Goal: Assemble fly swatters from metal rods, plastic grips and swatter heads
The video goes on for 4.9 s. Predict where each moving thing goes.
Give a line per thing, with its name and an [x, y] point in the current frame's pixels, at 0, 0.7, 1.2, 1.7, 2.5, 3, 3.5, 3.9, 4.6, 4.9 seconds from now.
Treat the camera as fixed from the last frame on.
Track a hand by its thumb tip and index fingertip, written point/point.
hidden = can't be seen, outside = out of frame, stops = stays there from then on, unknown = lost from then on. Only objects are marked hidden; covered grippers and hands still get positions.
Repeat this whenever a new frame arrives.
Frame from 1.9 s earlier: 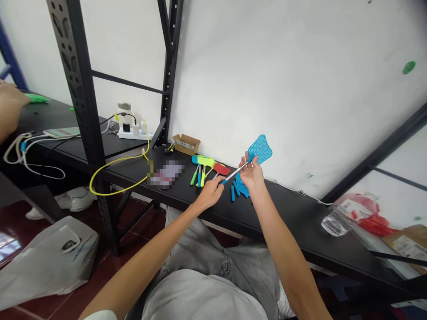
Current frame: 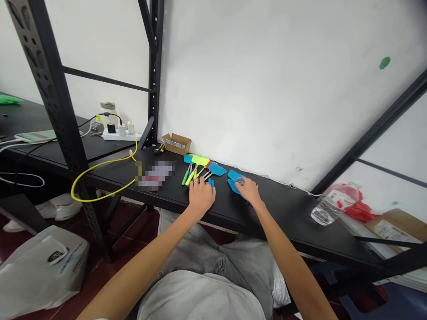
blue plastic grip: [212, 183] [217, 187] [222, 185] [223, 185] [219, 184] stops
metal rod: hidden [253, 192] [253, 181] [246, 181] [239, 176] [238, 175] stops
blue swatter head: hidden [236, 177] [236, 177] [236, 177] [236, 177] [236, 177] [239, 174] [257, 158] [260, 160] [262, 159]
left hand: [212, 188]/[207, 188] [217, 191]/[212, 191] stops
right hand: [237, 183]/[236, 180] [256, 194]/[259, 199] [255, 180]/[255, 182] [249, 180]/[250, 181] [253, 195]/[258, 200] [248, 181]/[250, 182] [238, 172]/[243, 171] [264, 158]/[263, 161] [267, 159]/[268, 163] [270, 159]/[271, 161]

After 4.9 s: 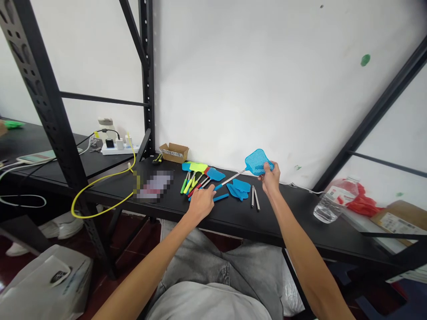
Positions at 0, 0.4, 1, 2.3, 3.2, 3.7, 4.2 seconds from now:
blue plastic grip: [218, 187] [218, 188] [203, 183] [195, 193] stops
blue plastic grip: [221, 197] [221, 197] [221, 197] [223, 194] [223, 194] [219, 190] [218, 189]
metal rod: [234, 177] [232, 178] [210, 172] hidden hidden hidden hidden
metal rod: [252, 196] [252, 196] [252, 196] [245, 183] [248, 180] [232, 180] [232, 178]
blue swatter head: [258, 162] [255, 161] [218, 158] [216, 172] stops
left hand: [213, 192]/[214, 194] [214, 192]/[215, 196] [202, 193]/[208, 183] [218, 196]/[217, 197] [218, 199]/[217, 199] [218, 195]/[218, 195] [217, 195]/[217, 196]
right hand: [265, 161]/[267, 163] [261, 161]/[264, 160] [254, 186]/[259, 184] [249, 176]/[252, 180] [249, 174]/[251, 177] [237, 184]/[238, 178] [238, 190]/[242, 181]

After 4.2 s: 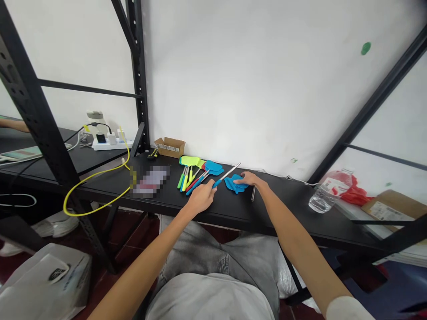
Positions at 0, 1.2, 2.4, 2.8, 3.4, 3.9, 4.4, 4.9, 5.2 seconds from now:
blue plastic grip: [216, 183] [218, 186] [204, 176] hidden hidden hidden hidden hidden hidden
blue plastic grip: hidden hidden hidden hidden hidden hidden [213, 178] [224, 191] [222, 188]
metal rod: [230, 172] [232, 175] [206, 167] hidden hidden hidden hidden hidden hidden
metal rod: [254, 193] [254, 193] [254, 193] [250, 190] [256, 186] [241, 178] [240, 179] [251, 169] [240, 171]
blue swatter head: [237, 180] [257, 162] [211, 153] [212, 164] [212, 164] [212, 164] [212, 164] [212, 164] hidden
left hand: [216, 189]/[216, 191] [216, 190]/[215, 191] [199, 190]/[206, 178] [205, 188]/[207, 183] [206, 189]/[208, 183] [208, 189]/[210, 183] [217, 184]/[216, 188] [223, 196]/[221, 197] [222, 195]/[220, 198]
right hand: [236, 184]/[240, 175] [257, 156]/[257, 154] [251, 183]/[256, 184] [251, 182]/[250, 182] [252, 183]/[249, 184] [232, 185]/[234, 180] [226, 183]/[228, 179] [238, 174]/[236, 163] [230, 183]/[221, 179]

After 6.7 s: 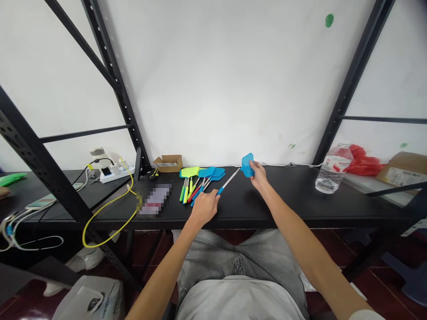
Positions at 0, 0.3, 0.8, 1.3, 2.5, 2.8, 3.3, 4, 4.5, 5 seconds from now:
blue plastic grip: [220, 191] [220, 191] [220, 192] [219, 193] hidden hidden hidden hidden [236, 194] [234, 180]
metal rod: [231, 179] [231, 181] [232, 180] [230, 183] hidden hidden hidden hidden hidden [246, 168]
blue swatter head: [248, 165] [246, 166] [250, 165] [248, 168] hidden hidden hidden hidden [247, 171] [274, 153]
bunch of colorful fly swatters: [196, 181] [196, 181] [196, 181] [196, 181] [196, 181] [201, 178] [219, 178] [227, 178] [207, 181] [207, 181]
left hand: [218, 196]/[217, 197] [218, 197]/[217, 196] [218, 196]/[217, 196] [217, 197]/[215, 198] [200, 189]/[197, 186] [209, 188]/[200, 180] [234, 195]/[222, 182] [239, 192]/[228, 180] [233, 189]/[227, 180] [213, 189]/[209, 181]
right hand: [250, 161]/[253, 164] [249, 161]/[252, 163] [252, 161]/[253, 160] [250, 164]/[252, 160] [240, 173]/[241, 168] [239, 173]/[239, 170] [233, 179]/[233, 177] [235, 178]/[238, 180] [236, 181]/[240, 185] [244, 169]/[242, 172]

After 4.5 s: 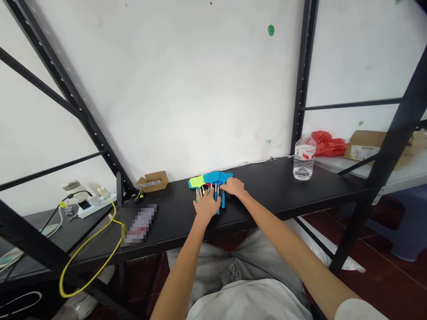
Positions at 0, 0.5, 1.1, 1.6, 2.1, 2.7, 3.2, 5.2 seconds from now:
blue plastic grip: [223, 200] [218, 187] [223, 191] [224, 208] [226, 208] [222, 216] [220, 220] hidden
metal rod: hidden [228, 173] [225, 178] [227, 183] [224, 185] [228, 186] [229, 187] [241, 215]
blue swatter head: [225, 177] [242, 156] [228, 160] [229, 162] [224, 167] [233, 161] [237, 159] [250, 124]
left hand: [219, 196]/[213, 188] [199, 200]/[195, 193] [227, 187]/[228, 191] [227, 186]/[229, 196] [226, 185]/[226, 194] [229, 187]/[231, 197] [231, 187]/[228, 198] unknown
right hand: [222, 187]/[227, 190] [227, 174]/[225, 177] [228, 167]/[224, 174] [226, 169]/[226, 175] [220, 175]/[223, 180] [229, 167]/[229, 174] [231, 165]/[231, 172] [248, 140]/[245, 145]

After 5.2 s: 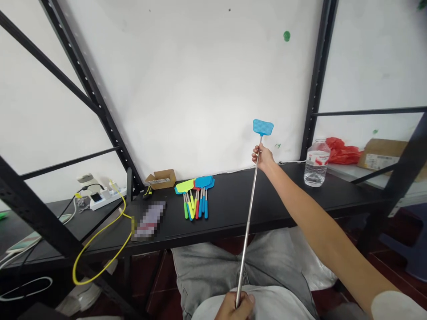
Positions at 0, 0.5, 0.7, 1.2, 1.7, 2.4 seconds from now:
metal rod: [250, 218] [241, 202] [232, 212] [226, 243] [228, 256] [234, 271]
blue swatter head: [263, 127] [241, 98] [224, 117] [218, 168] [222, 193] [226, 219]
right hand: [259, 143]/[257, 148] [241, 117]/[240, 129] [227, 135]/[227, 149] [219, 211]/[220, 227] [223, 245]/[224, 267] [227, 215]/[223, 218]

